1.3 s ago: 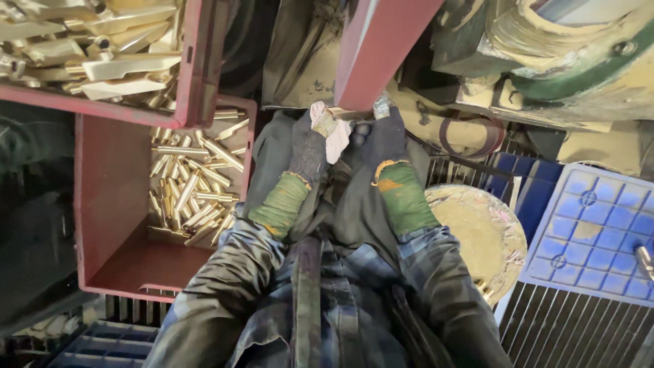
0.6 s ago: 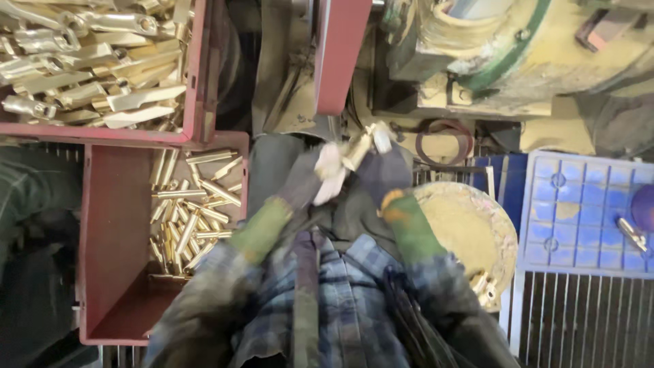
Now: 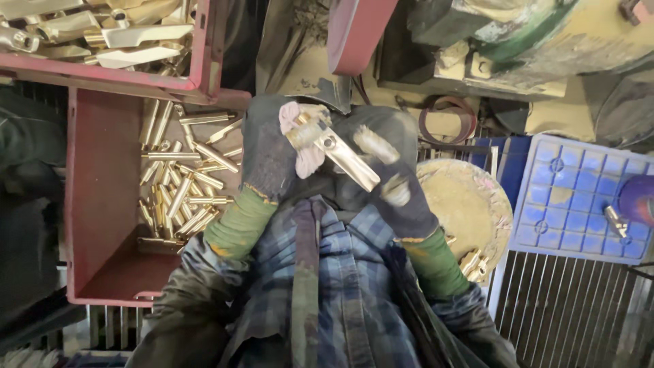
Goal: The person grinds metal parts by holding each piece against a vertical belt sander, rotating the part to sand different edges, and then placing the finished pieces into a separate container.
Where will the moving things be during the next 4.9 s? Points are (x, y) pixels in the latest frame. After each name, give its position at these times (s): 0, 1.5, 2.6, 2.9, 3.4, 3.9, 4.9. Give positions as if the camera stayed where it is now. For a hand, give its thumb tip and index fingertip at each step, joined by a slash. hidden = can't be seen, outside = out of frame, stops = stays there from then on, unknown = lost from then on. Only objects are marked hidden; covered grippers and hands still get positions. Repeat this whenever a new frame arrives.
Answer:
brass faucet handle: (344, 157) (318, 92) (322, 88) (193, 32) (109, 24) stops
left hand: (316, 126)/(317, 114) (290, 64)/(292, 64) (275, 64)/(278, 63) (111, 24)/(111, 13) (231, 124)/(235, 114) (285, 159)/(277, 153) (367, 125)/(368, 105)
right hand: (376, 189)/(360, 144) (325, 107)/(336, 102) (359, 108)/(353, 101) (380, 138)/(384, 126) (284, 114)/(285, 98) (267, 123)/(266, 100) (366, 152)/(373, 107)

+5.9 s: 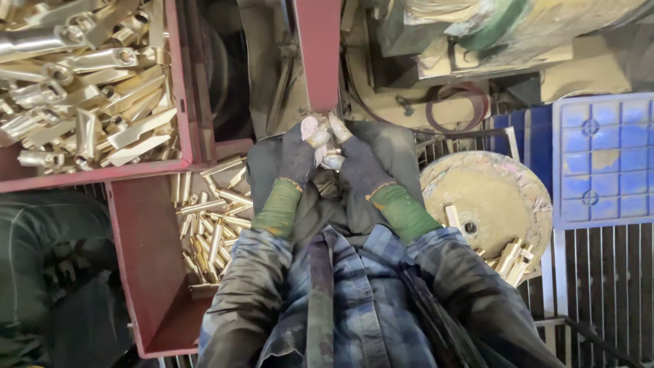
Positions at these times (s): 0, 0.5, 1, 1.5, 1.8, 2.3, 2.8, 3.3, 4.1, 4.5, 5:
brass faucet handle: (326, 143) (336, 167) (320, 122) (316, 117) (317, 116) (322, 140) (349, 190) (320, 116) (322, 113) (322, 114) (335, 106)
left hand: (325, 133)/(326, 122) (317, 192)/(310, 159) (308, 140)/(299, 136) (288, 123)/(296, 124) (287, 113)/(297, 119) (309, 137)/(322, 140) (298, 209)/(307, 179) (300, 128)/(303, 124) (305, 117)/(306, 118) (303, 116)/(300, 120) (321, 110)/(322, 110)
right hand: (327, 161)/(330, 120) (370, 159)/(362, 129) (344, 107)/(334, 98) (350, 112)/(340, 107) (341, 121)/(343, 106) (345, 163)/(343, 140) (377, 195)/(380, 163) (348, 101)/(341, 89) (340, 109)/(342, 107) (347, 106)/(344, 103) (358, 88)/(354, 99)

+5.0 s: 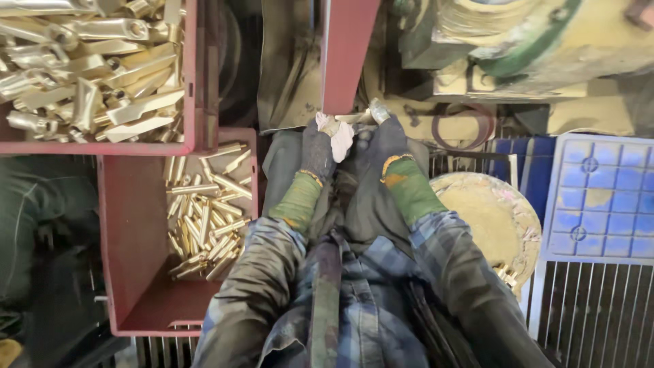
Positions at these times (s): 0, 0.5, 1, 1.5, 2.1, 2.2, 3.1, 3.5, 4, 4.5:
brass faucet handle: (353, 118) (358, 237) (343, 165) (323, 125) (321, 125) (321, 124) (304, 115) outside hidden hidden
brass faucet handle: hidden hidden hidden hidden hidden hidden hidden (445, 231) (449, 239) (445, 214)
left hand: (338, 120)/(339, 120) (335, 212)/(335, 190) (317, 138)/(318, 135) (297, 105)/(299, 106) (294, 105)/(296, 103) (293, 105)/(297, 102) (283, 99)/(281, 92) outside (279, 185)/(266, 170) (311, 208)/(314, 192)
right hand: (377, 103)/(372, 114) (376, 227)/(359, 189) (350, 193)/(356, 168) (344, 146)/(340, 130) (340, 144)/(341, 140) (346, 145)/(347, 139) (400, 151)/(406, 134) (436, 228)/(448, 221) (444, 239)/(447, 236) (438, 231)/(436, 214)

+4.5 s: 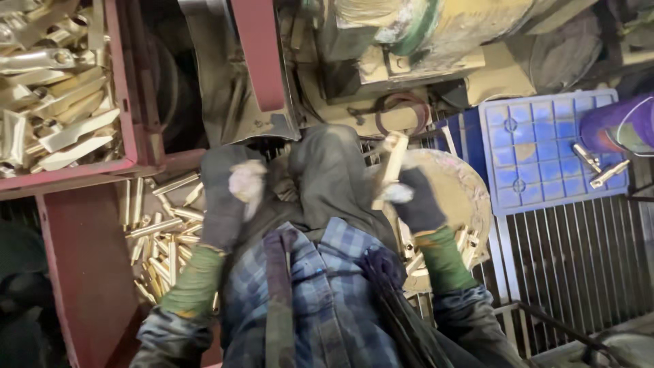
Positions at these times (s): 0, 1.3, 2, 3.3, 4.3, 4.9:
brass faucet handle: (389, 170) (285, 132) (286, 121) (268, 113) (278, 114) (299, 186)
left hand: (259, 182)/(261, 167) (284, 123)/(283, 114) (276, 143)/(260, 131) (243, 111)/(248, 111) (267, 110)/(272, 113) (233, 192)/(225, 173)
right hand: (387, 188)/(382, 171) (281, 143)/(280, 111) (315, 107)/(309, 88) (300, 112)/(294, 107) (278, 127)/(282, 108) (329, 199)/(337, 165)

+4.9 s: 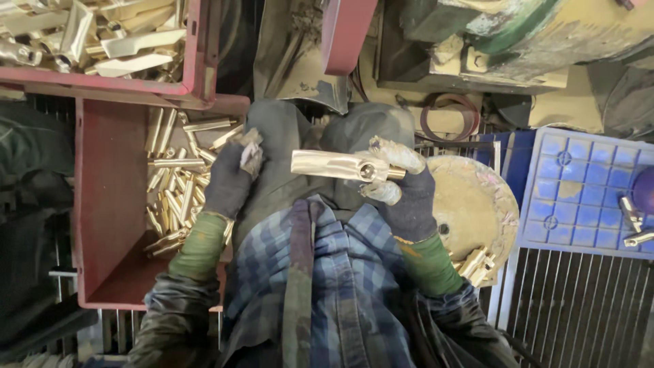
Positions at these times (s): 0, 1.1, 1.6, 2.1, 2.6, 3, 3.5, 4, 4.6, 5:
brass faucet handle: (340, 166) (326, 79) (326, 86) (326, 72) (359, 130) (341, 93) (333, 79) (338, 75) (340, 86) (359, 89)
left hand: (264, 154)/(260, 134) (308, 87)/(308, 83) (301, 89)/(303, 87) (306, 72)/(307, 77) (274, 129)/(278, 109) (315, 104)/(320, 90) (310, 87)/(316, 85) (311, 73)/(319, 78) (317, 89)/(317, 88) (332, 95)/(335, 98)
right hand: (368, 187)/(384, 154) (354, 82)/(354, 74) (351, 75)/(346, 72) (357, 71)/(347, 73) (391, 143)/(398, 107) (380, 78)/(374, 58) (354, 70)/(348, 72) (354, 72)/(353, 70) (356, 86)/(355, 82) (382, 74)/(371, 83)

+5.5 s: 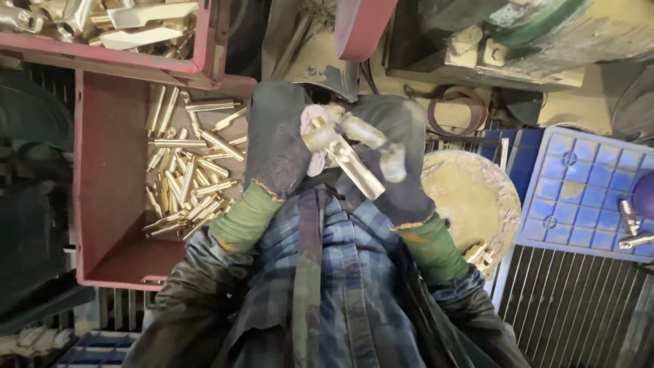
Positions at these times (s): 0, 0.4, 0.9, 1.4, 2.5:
brass faucet handle: (349, 164) (341, 88) (324, 74) (312, 65) (291, 65)
left hand: (329, 130)/(324, 114) (312, 58)/(318, 57) (296, 54)/(300, 57) (287, 44)/(293, 45) (262, 44)/(261, 37)
right hand: (388, 155)/(341, 139) (360, 114)/(362, 96) (345, 100)/(352, 83) (328, 94)/(332, 88) (407, 92)/(400, 79)

